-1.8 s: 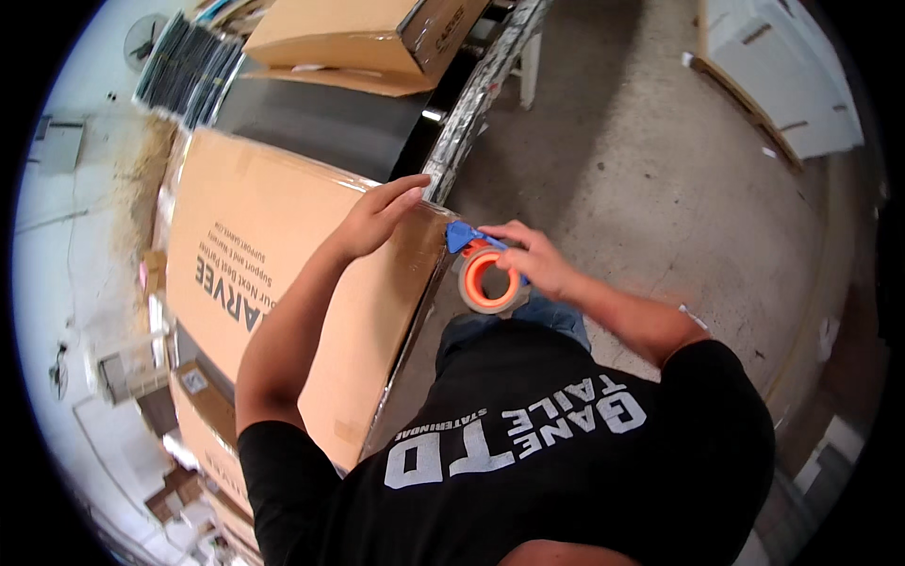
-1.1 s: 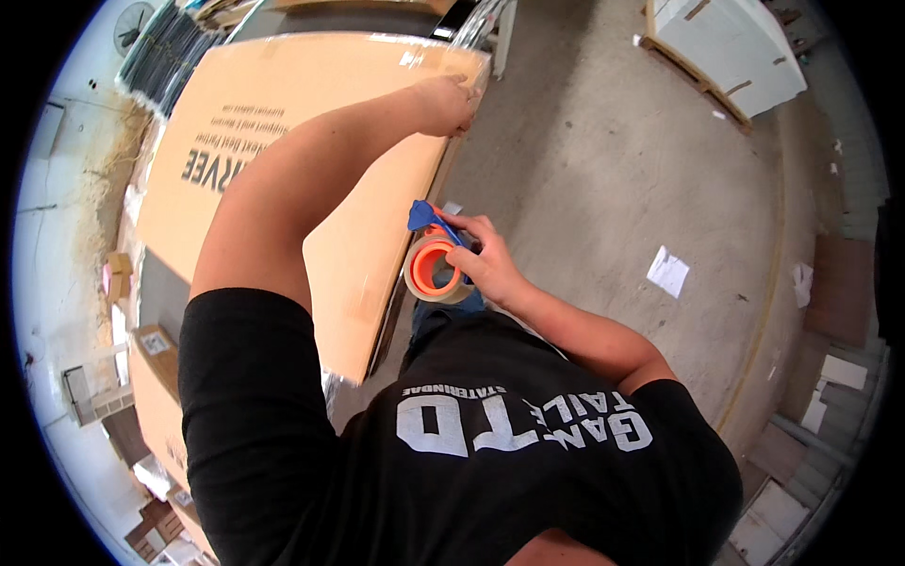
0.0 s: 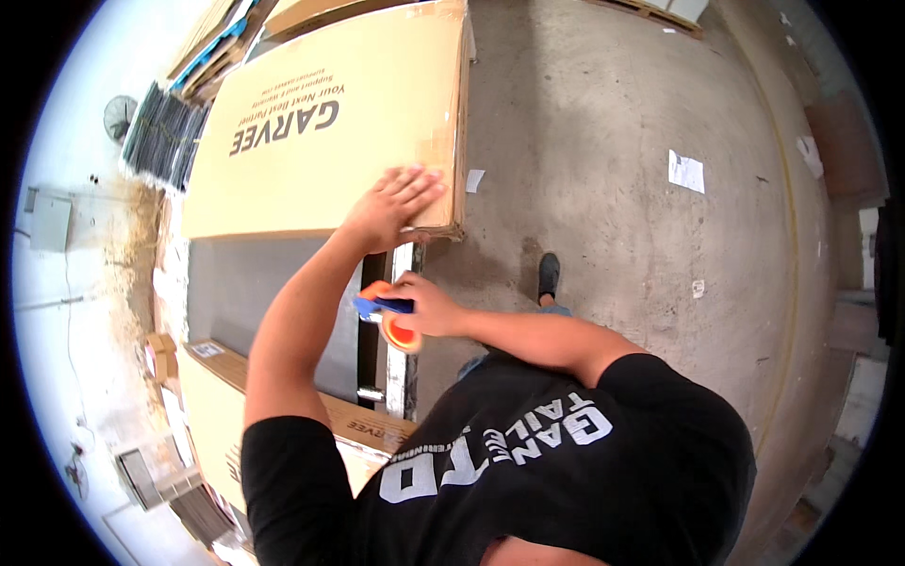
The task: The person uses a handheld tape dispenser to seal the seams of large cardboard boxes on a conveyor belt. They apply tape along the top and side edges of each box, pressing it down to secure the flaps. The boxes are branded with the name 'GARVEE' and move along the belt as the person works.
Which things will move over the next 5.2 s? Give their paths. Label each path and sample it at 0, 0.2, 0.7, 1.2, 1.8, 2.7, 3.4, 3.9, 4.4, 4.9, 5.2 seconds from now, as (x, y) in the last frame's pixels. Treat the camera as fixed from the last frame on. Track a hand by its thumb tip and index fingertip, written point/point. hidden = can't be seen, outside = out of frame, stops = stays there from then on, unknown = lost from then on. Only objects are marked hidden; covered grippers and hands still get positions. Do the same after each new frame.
orange and blue tape dispenser: (392, 317) (505, 286) (406, 278) (564, 202) (596, 109) outside outside outside outside outside outside
large taped GARVEE cardboard box: (339, 130) (343, 144) (337, 119) (279, 23) stops
large GARVEE cardboard box with loose flap: (318, 11) (318, 11) (318, 11) (318, 11) (318, 11) (318, 11) outside outside outside outside outside
left hand: (427, 238)/(438, 187) (423, 244)/(425, 190) (412, 226)/(413, 171) (432, 120)/(423, 107) (384, 1)/(381, 5) (414, 6)/outside outside (308, 6)/(300, 25) (294, 15)/(285, 35) outside outside
right hand: (395, 321)/(381, 297) (516, 279)/(503, 258) (409, 281)/(401, 259) (570, 197)/(562, 180) (606, 101)/(598, 96) outside outside outside outside outside outside

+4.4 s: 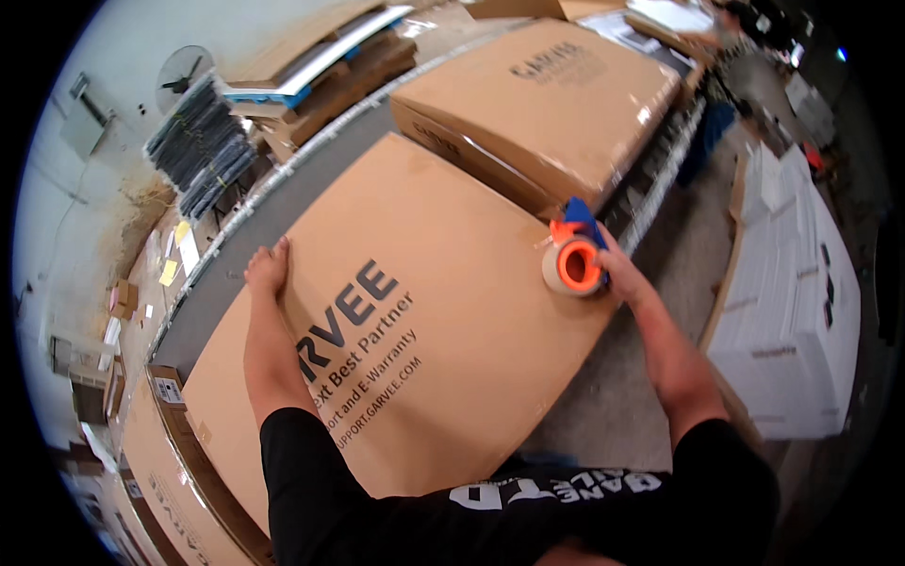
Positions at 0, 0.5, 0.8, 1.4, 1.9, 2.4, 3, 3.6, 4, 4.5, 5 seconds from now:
orange and blue tape dispenser: (574, 255) (579, 277) (579, 239) (628, 326) (591, 331) (596, 399) (589, 413) (447, 403) (515, 408) (426, 498) (435, 491)
large GARVEE cardboard box with loose flap: (396, 325) (408, 339) (420, 357) (404, 365) (393, 379) (393, 379) (386, 363) (399, 336) stops
left hand: (284, 240)/(269, 256) (326, 271)/(292, 256) (491, 440)/(476, 381) (482, 404)/(483, 352) (503, 378)/(488, 326) (514, 393)/(502, 342) (480, 413)/(474, 370) (427, 436)/(403, 397) (438, 420)/(419, 382) (386, 467)/(347, 436) (404, 460)/(370, 433)
right hand: (592, 259)/(577, 223) (598, 287)/(591, 244) (601, 244)/(588, 220) (634, 336)/(627, 301) (585, 340)/(572, 301) (592, 405)/(585, 382) (583, 414)/(580, 398) (447, 416)/(443, 386) (505, 409)/(499, 387) (419, 502)/(404, 472) (433, 499)/(432, 479)

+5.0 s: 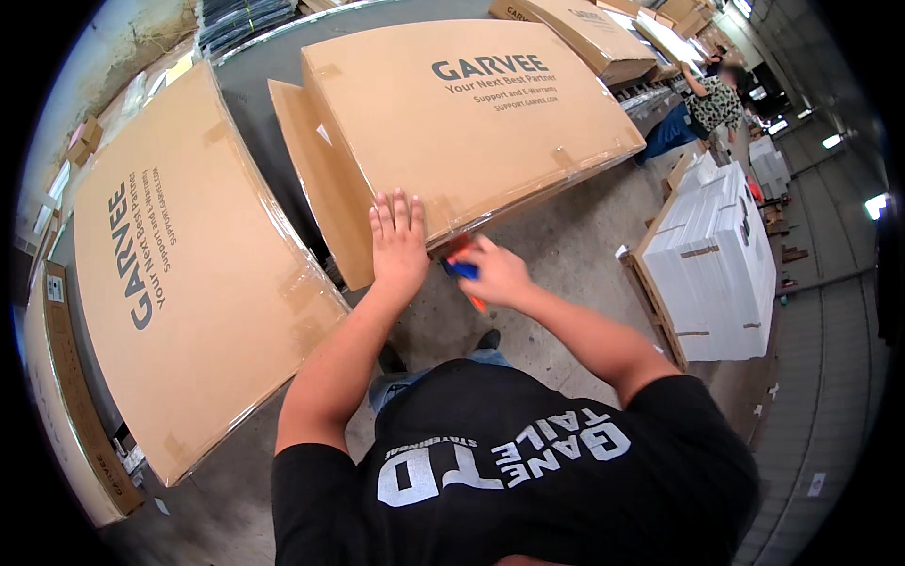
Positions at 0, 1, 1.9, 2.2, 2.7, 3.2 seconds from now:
orange and blue tape dispenser: (465, 276) (506, 307) (437, 233) (427, 223) (465, 197) (572, 177)
left hand: (423, 254)/(412, 196) (455, 294)/(466, 317) (369, 256)/(363, 281) (320, 251)/(288, 280) (273, 280)/(254, 317) (337, 305)/(329, 315)
right hand: (465, 284)/(461, 265) (539, 326)/(510, 316) (475, 249)/(448, 248) (454, 251)/(442, 249) (471, 241)/(461, 230) (585, 207)/(575, 201)

